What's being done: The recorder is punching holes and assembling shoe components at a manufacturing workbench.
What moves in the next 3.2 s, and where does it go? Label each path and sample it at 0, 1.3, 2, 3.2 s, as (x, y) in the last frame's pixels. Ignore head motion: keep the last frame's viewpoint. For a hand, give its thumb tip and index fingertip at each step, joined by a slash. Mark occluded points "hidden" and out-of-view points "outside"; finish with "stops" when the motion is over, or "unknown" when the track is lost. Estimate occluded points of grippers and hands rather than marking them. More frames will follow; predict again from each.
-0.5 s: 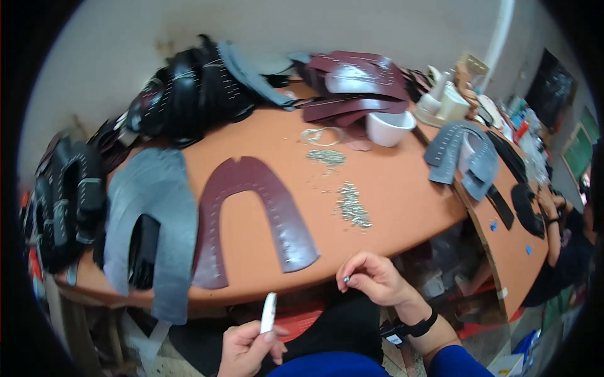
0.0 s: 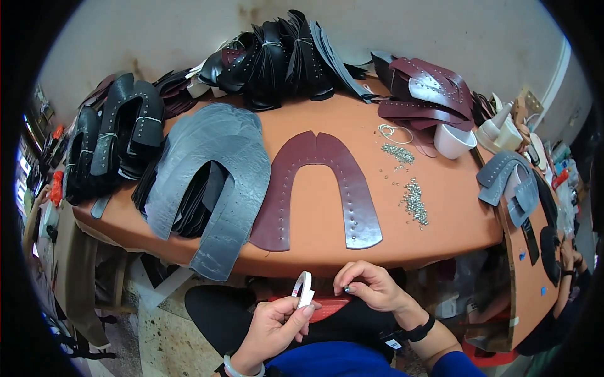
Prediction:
white tape roll: (302, 291) (320, 301) (369, 293) (480, 147)
small metal punch tool: (347, 289) (353, 323) hidden hidden
left hand: (309, 307)/(317, 308) (324, 313)/(326, 316) (299, 300)/(327, 288) (302, 271)/(300, 250)
right hand: (347, 288)/(342, 285) (334, 310)/(332, 305) (375, 283)/(394, 245) (454, 168)/(446, 164)

